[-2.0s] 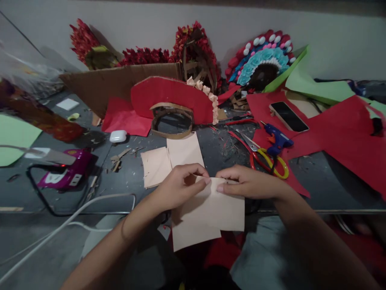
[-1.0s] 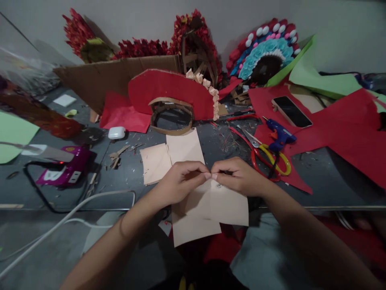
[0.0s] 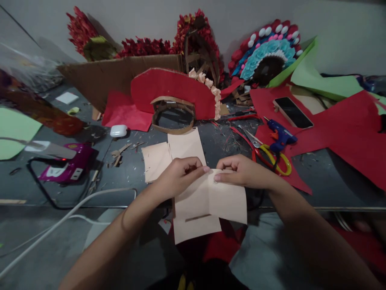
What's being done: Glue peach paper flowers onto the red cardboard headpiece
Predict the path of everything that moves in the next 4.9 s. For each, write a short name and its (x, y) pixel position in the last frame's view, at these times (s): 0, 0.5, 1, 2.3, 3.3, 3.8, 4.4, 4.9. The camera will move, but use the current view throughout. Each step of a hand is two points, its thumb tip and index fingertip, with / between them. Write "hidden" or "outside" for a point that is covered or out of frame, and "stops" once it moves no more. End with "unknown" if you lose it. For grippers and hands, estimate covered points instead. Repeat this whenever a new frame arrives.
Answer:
peach paper sheet: (208, 196) (182, 167) (155, 164) (137, 159) stops
peach paper square: hidden (227, 168) (221, 176) (150, 157) stops
long peach paper strip: (188, 157) (188, 157) (188, 157) (184, 187) (205, 175) (204, 175) (203, 220) (201, 211)
left hand: (207, 168)/(197, 179) (181, 142)/(168, 157) (155, 134)/(148, 146) (184, 176)/(190, 165) (202, 171)/(201, 179) (202, 175)/(206, 181) (210, 182)/(202, 192) (208, 175)/(205, 184)
right hand: (214, 180)/(220, 180) (223, 164)/(227, 167) (223, 156)/(225, 163) (208, 236)/(186, 193) (228, 178)/(225, 164) (211, 175)/(211, 179) (211, 186)/(214, 192) (211, 177)/(213, 183)

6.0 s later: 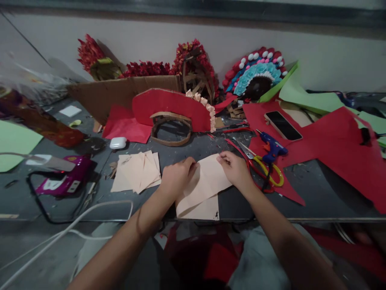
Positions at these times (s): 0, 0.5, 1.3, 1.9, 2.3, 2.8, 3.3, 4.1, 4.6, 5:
long peach paper strip: (202, 184) (202, 185) (203, 183) (193, 190) (196, 198) (193, 205) (201, 180) (177, 215) (195, 201) (197, 197)
peach paper square: hidden hidden hidden (221, 165) (215, 165) (200, 156) (178, 155) (145, 153) stops
left hand: (196, 166)/(193, 166) (196, 166)/(193, 166) (196, 166)/(192, 165) (190, 159)/(187, 160) (201, 166)/(197, 162) (194, 159)/(190, 164) unknown
right hand: (219, 159)/(217, 160) (219, 158)/(218, 160) (219, 157)/(219, 159) (228, 151)/(226, 153) (225, 152)/(226, 151) (193, 187)/(205, 159) (214, 178)/(210, 162) (217, 203)/(204, 169) (202, 178)/(202, 181) (206, 172)/(205, 177)

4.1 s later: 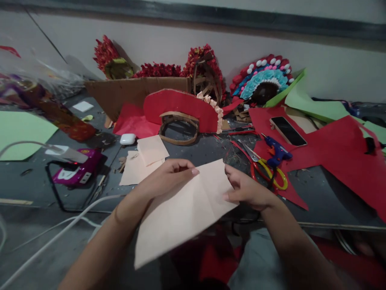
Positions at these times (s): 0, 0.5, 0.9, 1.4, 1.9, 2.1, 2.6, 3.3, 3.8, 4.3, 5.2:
long peach paper strip: (184, 209) (200, 199) (202, 194) (191, 188) (192, 186) (195, 191) (207, 183) (207, 211) (205, 201) (204, 194) (185, 176)
ragged peach paper square: hidden hidden hidden (225, 175) (246, 166) (229, 169) stops
left hand: (199, 171)/(196, 179) (201, 174)/(206, 178) (204, 170)/(208, 173) (200, 164)/(200, 164) (195, 158)/(194, 158) (199, 161)/(200, 159) (200, 166)/(196, 173) (211, 187)/(210, 192) (205, 176)/(204, 181) (200, 169)/(199, 173) (192, 159)/(192, 154)
right hand: (224, 200)/(210, 168) (208, 177)/(206, 180) (212, 171)/(210, 175) (226, 160)/(227, 153) (252, 150)/(254, 145) (238, 157)/(242, 148) (225, 170)/(226, 155) (212, 190)/(217, 196) (218, 180)/(220, 184) (221, 175)/(221, 178) (226, 171)/(229, 160)

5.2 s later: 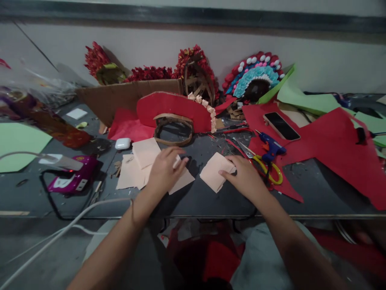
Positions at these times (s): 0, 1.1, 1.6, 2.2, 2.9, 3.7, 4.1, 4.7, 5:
peach paper square: (217, 171) (226, 176) hidden hidden hidden (217, 184) (212, 177) (208, 176) (213, 184)
left hand: (187, 160)/(187, 155) (229, 192)/(236, 186) (231, 203)/(237, 205) (236, 196)/(235, 194) (221, 186)/(221, 183) (215, 179)/(220, 193) (217, 176)/(218, 187) (215, 175)/(216, 188) (217, 183)/(219, 195)
right hand: (222, 170)/(224, 159) (228, 165)/(224, 177) (254, 149)/(249, 171) (232, 182)/(229, 162) (214, 191)/(207, 177) (221, 182)/(209, 181) (216, 181)/(207, 164) (214, 182)/(207, 167) (219, 185)/(210, 176)

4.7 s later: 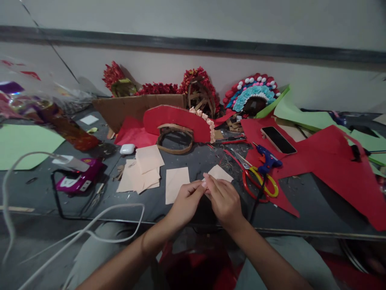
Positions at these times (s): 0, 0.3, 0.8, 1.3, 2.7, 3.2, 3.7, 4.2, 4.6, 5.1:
ragged peach paper square: (220, 174) (220, 174) (217, 177) (211, 186) (223, 194) (221, 201) (215, 196) (208, 192) (207, 197) (204, 195)
peach paper square: (204, 184) (208, 192) (221, 178) (231, 167) stops
left hand: (210, 182)/(211, 196) (212, 191)/(213, 203) (214, 196)/(219, 188) (207, 179)/(213, 180) (214, 189)/(219, 202) (224, 205)/(229, 208) (221, 203)/(227, 210) (212, 192)/(211, 205) (206, 195)/(209, 209) (210, 195)/(212, 203)
right hand: (210, 190)/(203, 175) (214, 193)/(205, 183) (228, 175)/(220, 169) (218, 184)/(215, 166) (225, 184)/(225, 167) (221, 183)/(210, 181) (208, 196)/(201, 180) (213, 197)/(203, 180) (210, 196)/(201, 200) (205, 198)/(195, 189)

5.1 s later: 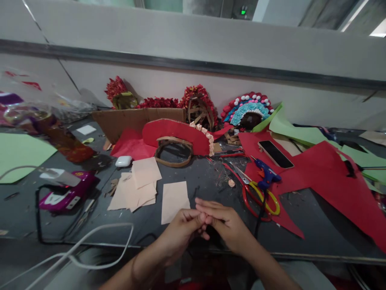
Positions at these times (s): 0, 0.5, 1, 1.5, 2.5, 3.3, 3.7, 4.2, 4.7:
long peach paper strip: (175, 201) (175, 201) (175, 201) (175, 201) (179, 199) (214, 222) (211, 210) (215, 217) (220, 225)
ragged peach paper square: (206, 216) (206, 209) (212, 215) (208, 212) (225, 184) (222, 169) stops
left hand: (211, 215)/(213, 224) (213, 206)/(212, 221) (210, 215)/(215, 226) (215, 210)/(211, 229) (173, 205)/(180, 186) (213, 219)/(218, 240) (208, 207)/(213, 226) (223, 226)/(225, 243) (217, 221)/(217, 232)
right hand: (205, 217)/(195, 207) (216, 212)/(204, 198) (216, 217)/(203, 209) (215, 216)/(204, 200) (229, 190)/(225, 180) (221, 217)/(209, 217) (216, 208)/(205, 212) (222, 218)/(208, 206) (204, 229)/(202, 199)

